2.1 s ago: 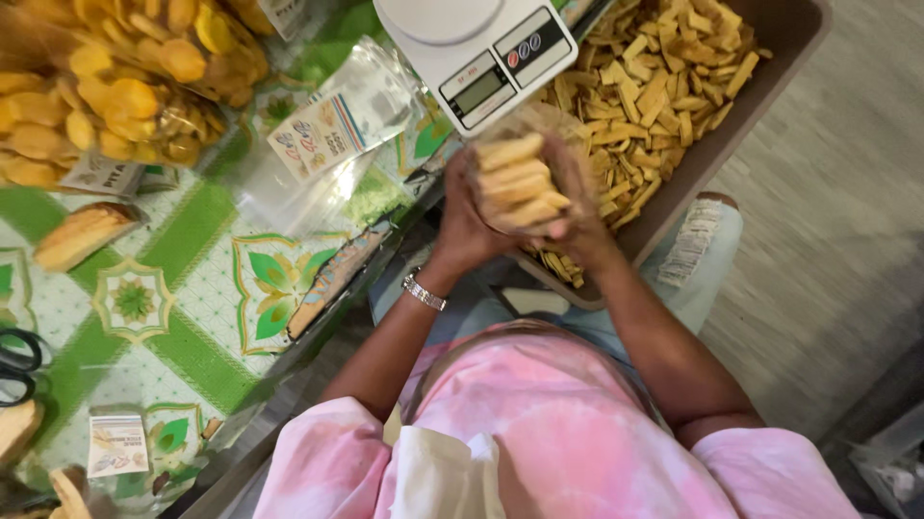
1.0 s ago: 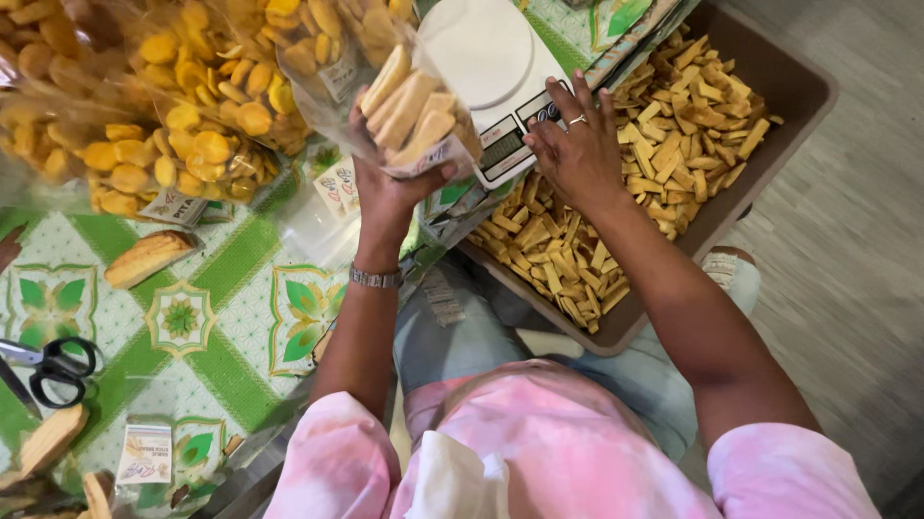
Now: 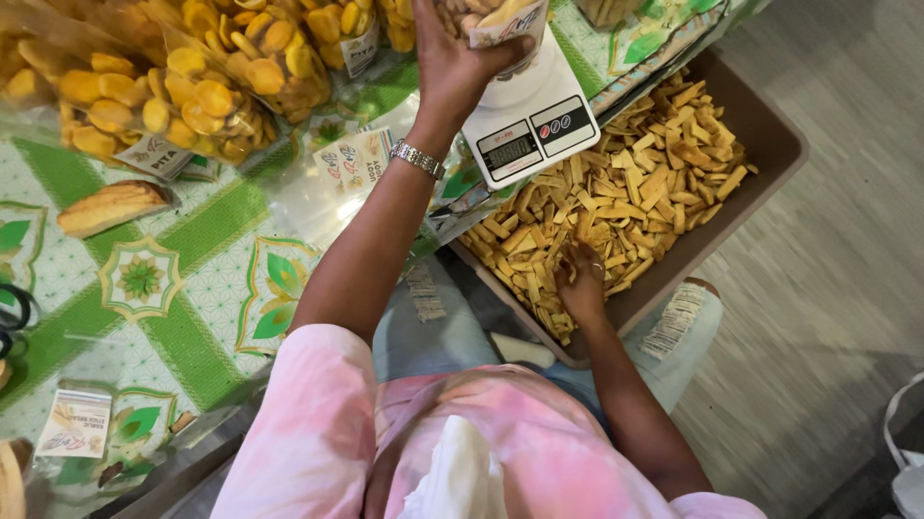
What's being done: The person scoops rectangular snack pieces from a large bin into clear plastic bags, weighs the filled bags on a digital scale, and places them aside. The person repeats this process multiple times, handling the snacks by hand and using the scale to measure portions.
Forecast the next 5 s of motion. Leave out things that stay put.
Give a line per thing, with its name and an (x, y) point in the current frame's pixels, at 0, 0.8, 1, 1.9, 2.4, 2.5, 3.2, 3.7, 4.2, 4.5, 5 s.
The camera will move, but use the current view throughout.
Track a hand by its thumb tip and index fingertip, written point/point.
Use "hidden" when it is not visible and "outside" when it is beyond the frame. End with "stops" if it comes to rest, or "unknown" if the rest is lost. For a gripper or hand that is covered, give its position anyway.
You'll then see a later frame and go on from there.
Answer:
clear bag filled with snack sticks: (494, 20) (505, 31) (506, 36) (501, 33) (571, 27) (637, 70) outside outside stops
clear plastic bag with white label: (351, 166) (351, 166) (351, 166) (351, 166) (351, 166) (351, 166) (351, 166) (351, 166) (419, 113) (598, 215) (587, 221)
left hand: (525, 41)/outside (517, 86)/outside (473, 77)/(404, 10) (518, 96)/outside (572, 99)/outside (595, 152)/(560, 11) (587, 158)/(587, 43) (426, 173)/(397, 104) (379, 117)/(383, 102) (565, 222)/(564, 209) (572, 162)/(577, 189)
right hand: (560, 267)/(569, 245) (553, 272)/(563, 249) (552, 271)/(563, 248) (555, 270)/(563, 250) (588, 214)/(640, 174) (602, 211)/(698, 136) outside (712, 71)/(783, 26) (633, 209)/(646, 191) (639, 192)/(624, 170) (598, 198)/(591, 200)

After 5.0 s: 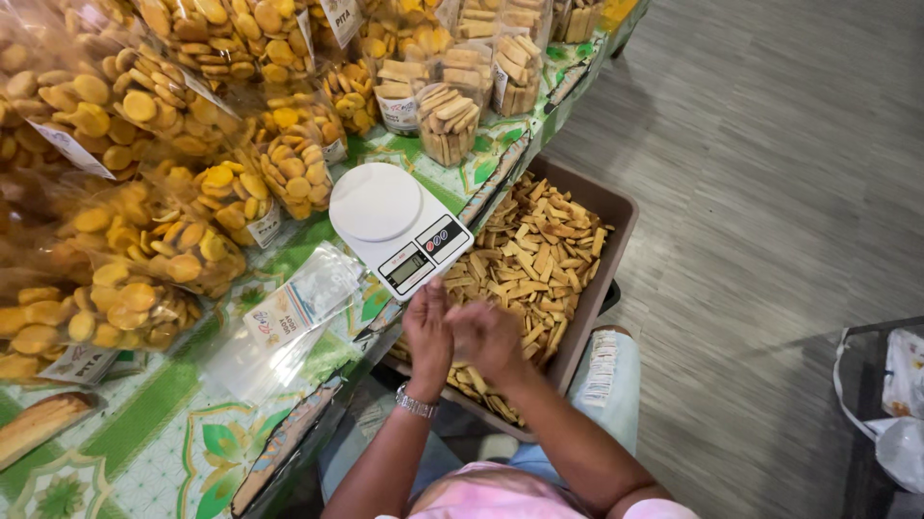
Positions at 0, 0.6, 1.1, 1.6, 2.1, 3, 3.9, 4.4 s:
clear plastic bag with white label: (459, 329) (520, 303) (473, 314) (429, 342) (468, 349) (480, 325) (476, 329) (477, 332)
left hand: (435, 284)/(449, 302) (470, 336)/(468, 329) (440, 293)/(445, 292) (414, 298)/(431, 307) (470, 301)/(462, 299) (473, 311)/(476, 315) (475, 322)/(475, 321) (469, 320)/(474, 320)
right hand: (459, 308)/(462, 308) (584, 239)/(572, 254) (463, 282)/(470, 280) (437, 318)/(437, 327) (481, 293)/(473, 297) (499, 294)/(492, 306) (492, 296)/(486, 309) (490, 296)/(485, 307)

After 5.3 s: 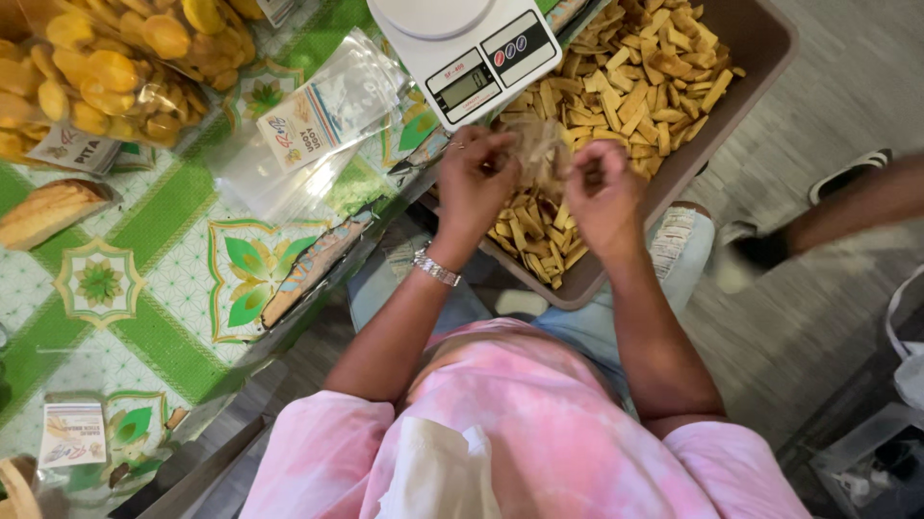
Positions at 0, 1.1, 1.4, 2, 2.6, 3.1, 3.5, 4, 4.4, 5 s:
clear plastic bag with white label: (537, 161) (591, 202) (588, 238) (590, 232) (545, 255) (550, 240) (489, 227) (495, 230) stops
left hand: (506, 164)/(513, 144) (615, 295)/(633, 274) (539, 163)/(539, 142) (519, 199)/(533, 169) (516, 194)/(523, 194) (493, 212)/(507, 176) (427, 200)/(454, 193) (427, 209)/(464, 195) stops
right hand: (576, 174)/(584, 163) (565, 170)/(547, 159) (564, 201)/(542, 198) (571, 194)/(539, 202) (528, 241)/(511, 237) (580, 240)/(536, 245) (609, 123)/(644, 90) (653, 104)/(668, 89) (613, 116)/(634, 86) (621, 153)/(640, 119)

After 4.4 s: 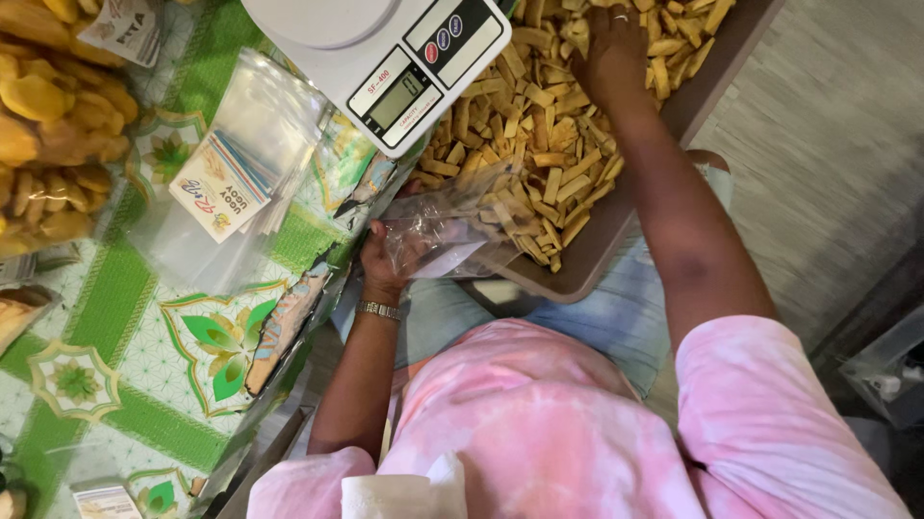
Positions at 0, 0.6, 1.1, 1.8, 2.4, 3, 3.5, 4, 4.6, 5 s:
clear plastic bag with white label: (455, 228) (459, 229) (464, 226) (452, 266) (427, 271) (431, 269) (435, 258) (490, 202) (504, 144) (503, 172)
handful of rectangular snack sticks: hidden hidden (588, 58) (621, 56) (538, 164) (577, 104) (574, 106) (572, 108) (679, 50) (598, 152)
left hand: (373, 222)/(415, 190) (376, 223)/(416, 187) (379, 227)/(423, 186) (365, 262)/(403, 207) (334, 267)/(379, 214) (344, 264)/(386, 216) (346, 256)/(387, 214) (384, 225)/(412, 177) (399, 165)/(441, 144) (404, 174)/(423, 123)
right hand: (577, 52)/(598, 9) (593, 98)/(610, 50) (576, 89)/(586, 45) (598, 75)/(631, 38) (540, 175)/(542, 121) (581, 127)/(578, 80) (583, 125)/(594, 82) (577, 142)/(577, 84) (646, 69)/(642, 35) (583, 189)/(583, 116)

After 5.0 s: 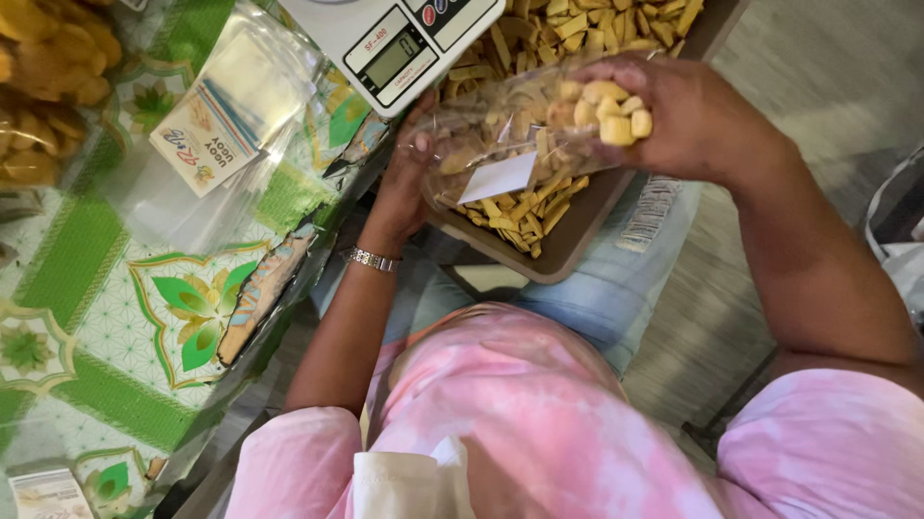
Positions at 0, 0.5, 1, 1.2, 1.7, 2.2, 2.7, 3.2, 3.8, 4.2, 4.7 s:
clear plastic bag with white label: (513, 141) (530, 186) (528, 167) (524, 150) (590, 136) (582, 112) (565, 113) (561, 118) (573, 110) (576, 112) (643, 108)
handful of rectangular snack sticks: (609, 112) (517, 181) (471, 164) (477, 159) (540, 130) (527, 104) (510, 102) (497, 101) (513, 98) (517, 97) (601, 94)
handful of rectangular snack sticks: hidden hidden hidden hidden hidden hidden hidden hidden (564, 185) (534, 182) (533, 177)
left hand: (418, 137)/(432, 96) (452, 164)/(470, 103) (433, 127)/(453, 80) (435, 115)/(457, 72) (485, 70)/(516, 66) (460, 55)/(496, 46) (426, 45)/(471, 39) (410, 38)/(449, 38) (430, 43)/(474, 38) (431, 43)/(485, 31) (533, 32)/(565, 28)
right hand: (594, 150)/(595, 78) (523, 220)/(507, 151) (506, 184)/(491, 117) (532, 174)/(501, 117) (650, 137)/(623, 109) (728, 125)/(711, 121) (622, 152)/(618, 147) (592, 160)/(589, 155) (553, 202)/(567, 184) (529, 199)/(548, 161) (524, 193)/(546, 173)

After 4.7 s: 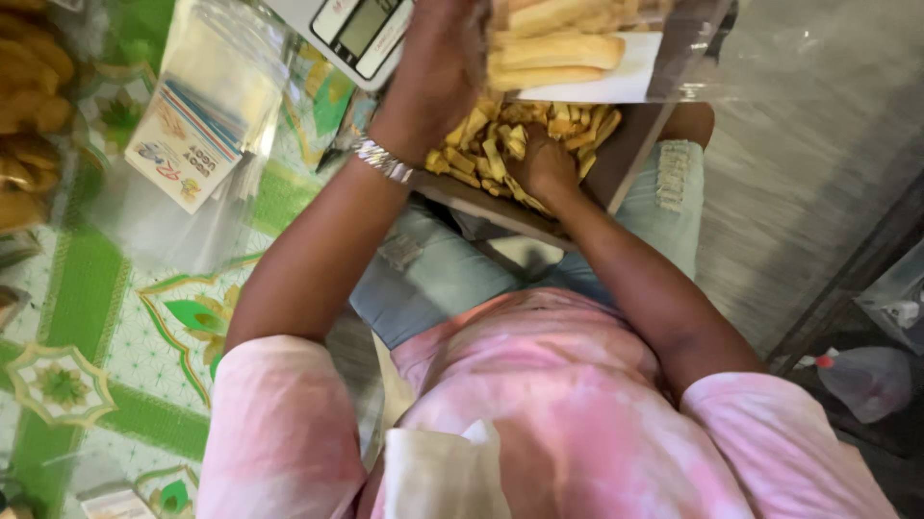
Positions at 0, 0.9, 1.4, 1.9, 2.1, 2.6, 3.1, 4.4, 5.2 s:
clear plastic bag with white label: (606, 50) (598, 39) (600, 44) (595, 41) (585, 31) (575, 48) (593, 77) (563, 94) (568, 55)
handful of rectangular snack sticks: (556, 43) (544, 33) (543, 37) (535, 32) (524, 26) (516, 49) (544, 73) (508, 111) (509, 79)
handful of rectangular snack sticks: (514, 143) hidden hidden (499, 134) (517, 157) (789, 41) (635, 85) (533, 75) (519, 36)
left hand: outside outside outside outside outside outside (522, 30)/outside (502, 40)/outside (450, 14)/outside
right hand: (507, 162)/(528, 136) (535, 187)/(529, 151) (485, 149)/(462, 109) (492, 158)/(491, 121) (526, 159)/(499, 145) (736, 93)/(759, 24) (606, 133)/(604, 57) (599, 82)/(583, 29) (582, 148)/(578, 139)

